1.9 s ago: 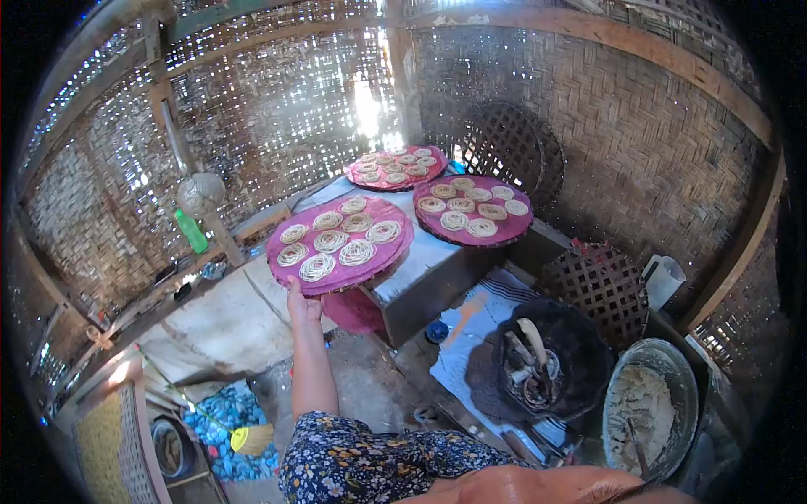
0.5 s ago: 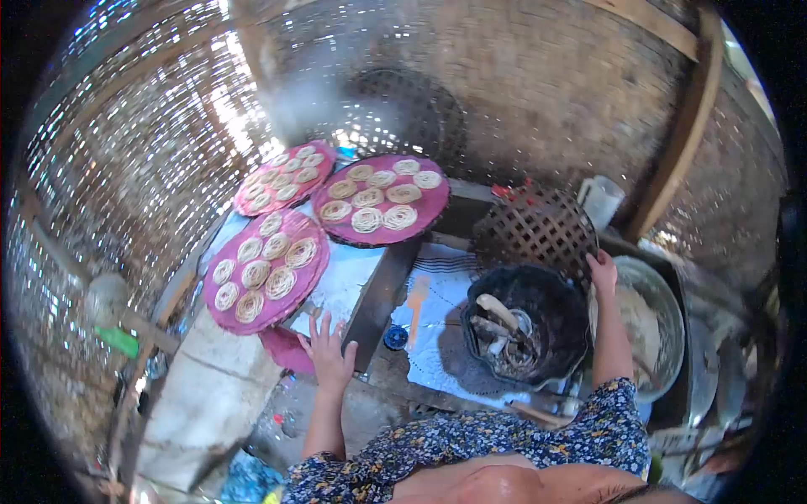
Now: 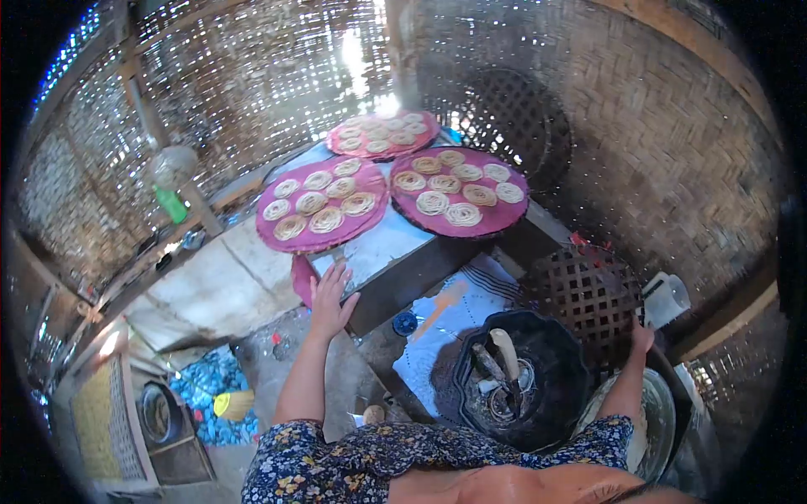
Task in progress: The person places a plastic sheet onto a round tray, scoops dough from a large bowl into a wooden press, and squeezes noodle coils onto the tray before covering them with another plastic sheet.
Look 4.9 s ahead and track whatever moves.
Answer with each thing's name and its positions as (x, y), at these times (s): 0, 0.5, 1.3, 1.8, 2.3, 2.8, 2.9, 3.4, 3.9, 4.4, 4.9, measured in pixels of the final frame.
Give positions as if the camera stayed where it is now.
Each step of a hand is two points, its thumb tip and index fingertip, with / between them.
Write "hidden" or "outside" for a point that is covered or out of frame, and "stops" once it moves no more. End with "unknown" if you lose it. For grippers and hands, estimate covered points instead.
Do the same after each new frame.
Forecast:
round woven bamboo tray: (584, 302) (578, 279) (498, 382) (490, 383) stops
plain pink plastic sheet: (303, 280) (303, 280) (328, 281) (327, 276) (327, 279) (326, 280) (320, 278) (318, 276) (319, 277) (285, 276) (244, 283)
left hand: (357, 296)/(350, 271) (357, 297)/(346, 272) (318, 294)/(319, 293) (330, 277)/(324, 279) (298, 283)/(298, 283) (300, 289)/(295, 291) (297, 288)/(286, 289) (301, 272)/(296, 271) (294, 267)/(293, 268) (244, 263)/(256, 255) (238, 295)/(243, 282)
right hand: (635, 314)/(650, 322) (665, 303)/(663, 295) (458, 483)/(462, 473) (417, 481)/(428, 477) (386, 464)/(389, 457) (368, 432)/(362, 421) (363, 427)/(357, 417) (374, 431)/(372, 424) (376, 430)/(373, 424) (372, 427)/(368, 420) (291, 374)/(301, 341)

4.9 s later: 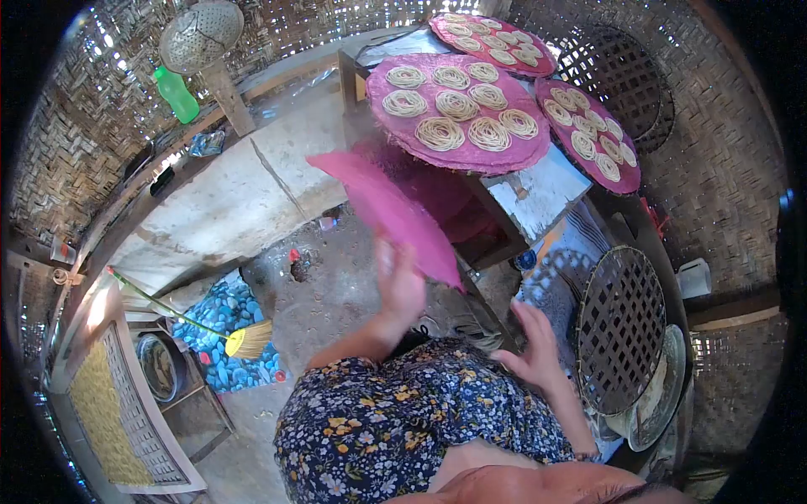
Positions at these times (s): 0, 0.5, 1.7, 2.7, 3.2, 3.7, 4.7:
plain pink plastic sheet: (395, 217) (432, 305) (420, 201) (435, 216) stops
printed pink plastic sheet: (422, 183) (401, 188) (295, 257) (671, 345) (631, 349) (632, 340) (647, 340)
left hand: (405, 242)/(397, 216) (375, 214)/(379, 214) (262, 260)/(278, 214) (706, 350)/(717, 306) (607, 310)/(601, 279) (592, 309)/(596, 272) (597, 290)/(601, 279)
right hand: (497, 348)/(515, 306) (482, 310)/(475, 280) (467, 209)/(460, 207) (664, 388)/(689, 383) (642, 399)/(666, 392) (652, 393)/(668, 380) (609, 398)/(613, 381)

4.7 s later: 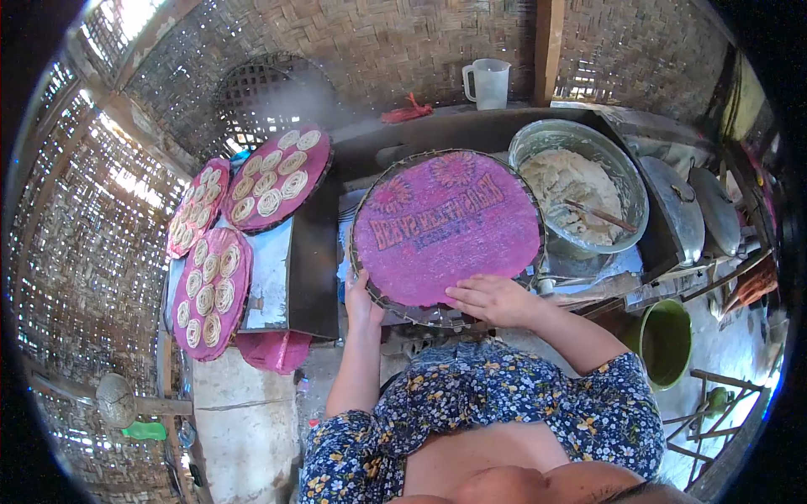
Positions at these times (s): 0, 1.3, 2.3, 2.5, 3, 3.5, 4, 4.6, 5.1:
wooden press plunger: hidden (604, 253) (504, 204) (507, 186) (513, 182) (527, 198) (527, 200) (533, 162) (446, 212)
wooden press mold with metal nozzle: hidden (571, 250) (488, 230) (495, 213) (492, 205) (500, 212) (497, 210) (511, 173) (443, 239)
left hand: (365, 268)/(362, 256) (355, 177)/(427, 146) (353, 179)/(380, 141) (331, 169)/(359, 125) (314, 158)/(349, 109) (361, 157)/(400, 116) (483, 185)/(498, 197) (465, 228)/(451, 204) (288, 203)/(317, 163)
right hand: (477, 311)/(454, 302) (618, 341)/(597, 307) (553, 213)/(547, 236) (557, 207)/(545, 213) (567, 211)/(544, 205) (583, 228)/(558, 215) (579, 227)/(556, 208) (575, 187)/(554, 193) (483, 207)/(496, 238)

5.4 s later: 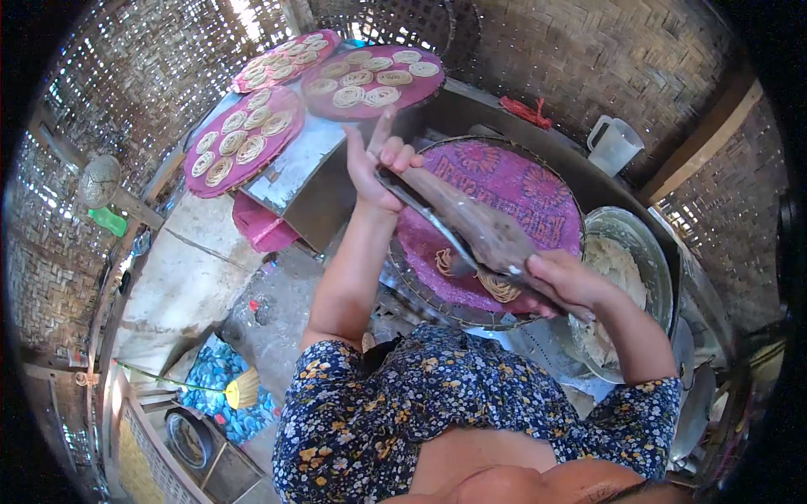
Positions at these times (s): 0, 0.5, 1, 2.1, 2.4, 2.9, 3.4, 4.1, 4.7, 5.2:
wooden press plunger: (487, 232) (508, 236) (511, 251) (545, 217) (559, 214) (598, 231) (668, 347) (686, 368) (704, 304) (635, 285)
wooden press mold with metal nozzle: (463, 252) (475, 248) (472, 260) (515, 212) (526, 211) (560, 272) (601, 300) (623, 308) (662, 275) (602, 240)
wooden-handled dough spatula: hidden (626, 337) (626, 337) (626, 337) (626, 337) (626, 337) (626, 337) (626, 337) (626, 337) (606, 314)
left hand: (343, 127)/(393, 107) (316, 116)/(375, 83) (304, 121)/(370, 89) (469, 230)/(468, 229) (453, 226)/(460, 182) (559, 264)/(559, 250) (572, 310)/(580, 292) (596, 314)/(597, 302) (677, 304)/(687, 272) (617, 258)/(611, 219)
right hand: (528, 257)/(520, 285) (554, 274)/(541, 268) (550, 289)/(534, 270) (571, 263)/(562, 253) (582, 259)/(565, 252) (609, 232)/(634, 196) (675, 329)/(703, 292) (719, 331)/(731, 323) (715, 332)/(714, 322) (610, 330)/(609, 319)

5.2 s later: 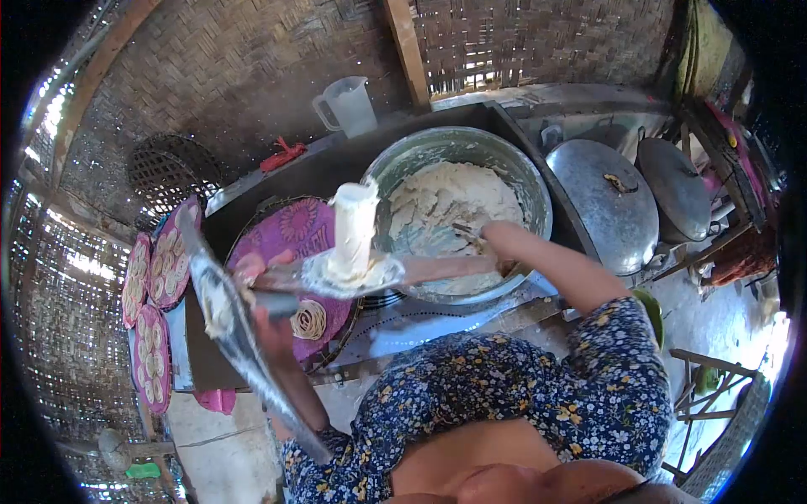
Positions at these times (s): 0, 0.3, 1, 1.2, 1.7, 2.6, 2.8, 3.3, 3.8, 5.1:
wooden press plunger: (353, 267) (330, 303) (349, 313) (344, 319) (361, 285) (371, 280) (375, 274) (380, 281) (407, 254) (369, 256)
wooden press mold with metal nozzle: (227, 315) (211, 333) (237, 334) (242, 333) (363, 239) (357, 230) (355, 224) (374, 224) (386, 210) (262, 216)
wooden-handled dough spatula: (479, 239) (513, 232) (514, 263) (514, 270) (499, 199) (403, 237) (372, 246) (407, 227) (410, 223) (512, 209)
left hand: (252, 309)/(252, 265) (241, 354)/(236, 302) (279, 349)/(267, 306) (297, 341)/(274, 303) (369, 251)/(356, 222) (360, 231)/(358, 212) (357, 228)/(352, 205) (377, 237)/(371, 217) (393, 204)/(393, 184) (301, 224)/(297, 202)
right hand: (495, 249)/(486, 240) (539, 235)/(533, 230) (530, 275)/(526, 269) (528, 273)/(531, 267) (539, 210)/(518, 195) (463, 200)/(452, 193) (488, 173)/(494, 152) (441, 207)/(437, 194) (436, 225)/(435, 215) (527, 208)/(539, 202)

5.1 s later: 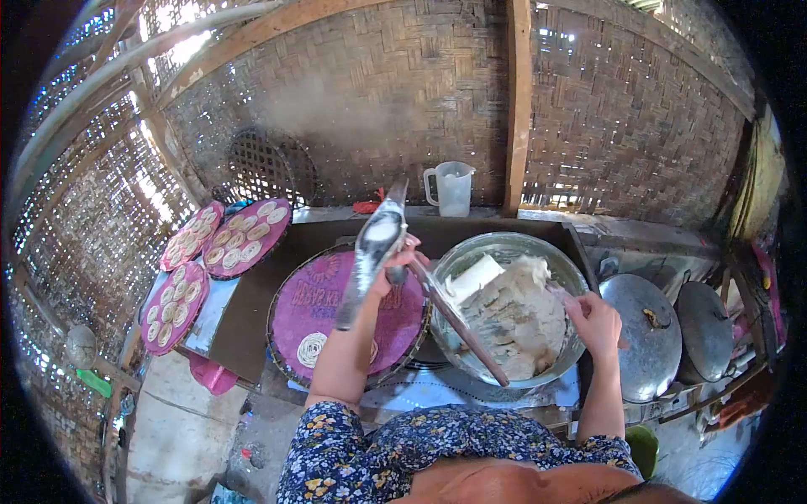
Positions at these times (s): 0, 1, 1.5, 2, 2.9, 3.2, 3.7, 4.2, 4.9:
wooden press plunger: (449, 304) (486, 288) (396, 290) (371, 279) (374, 283) (359, 270) (347, 268) (362, 285) (412, 281)
wooden press mold with metal nozzle: (380, 239) (405, 329) (368, 314) (347, 293) (359, 300) (341, 282) (325, 271) (335, 277) (381, 274)
left hand: (409, 259)/(410, 242) (420, 357)/(427, 320) (381, 338)/(378, 312) (363, 310)/(355, 282) (308, 222)/(325, 229) (281, 210)/(295, 221) (262, 206)/(268, 219) (284, 217)/(294, 239) (402, 266)/(418, 280)
right hand: (572, 305)/(581, 304) (502, 292)/(475, 289) (406, 360)/(402, 288) (381, 346)/(389, 287) (411, 317)/(415, 333) (409, 319)/(423, 314) (403, 328)/(423, 300) (425, 351)/(440, 317) (430, 336)/(442, 295)

